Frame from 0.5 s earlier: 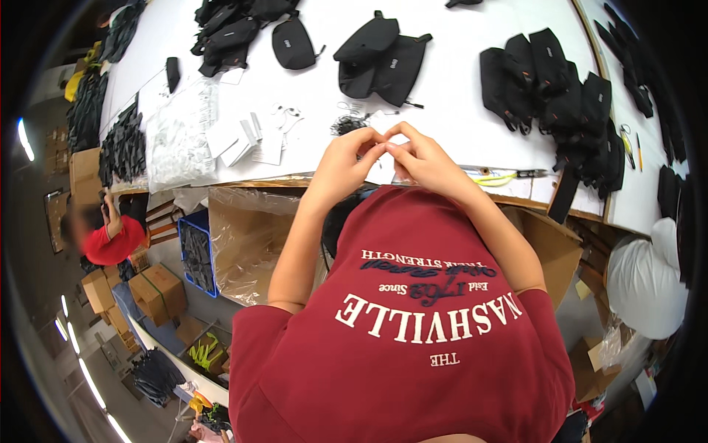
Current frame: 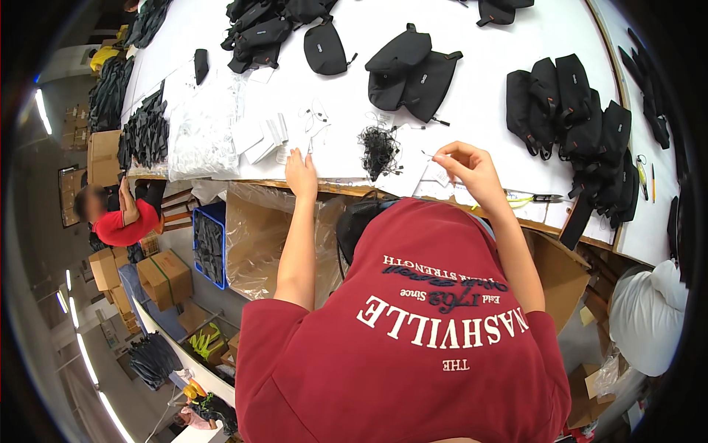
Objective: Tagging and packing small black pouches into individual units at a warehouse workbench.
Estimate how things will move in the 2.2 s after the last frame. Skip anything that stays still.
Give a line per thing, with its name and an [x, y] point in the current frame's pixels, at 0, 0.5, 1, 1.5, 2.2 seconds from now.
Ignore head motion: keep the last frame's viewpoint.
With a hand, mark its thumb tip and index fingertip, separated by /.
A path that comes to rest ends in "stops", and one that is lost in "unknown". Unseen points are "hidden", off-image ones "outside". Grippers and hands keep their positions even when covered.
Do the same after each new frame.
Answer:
black hang tag card: hidden [311, 149] [393, 159] [421, 177] [449, 176]
white hang tag with string fastener: [438, 173] [444, 171] [417, 172] [430, 184] [447, 199]
left hand: [305, 154]/[295, 148] [315, 153]/[303, 146] [388, 149]/[385, 134] [422, 167]/[425, 151] [412, 103]/[397, 66]
right hand: [439, 157]/[438, 160] [445, 152]/[446, 155] [430, 153]/[433, 151] [434, 155]/[440, 155] [469, 149]/[462, 159]

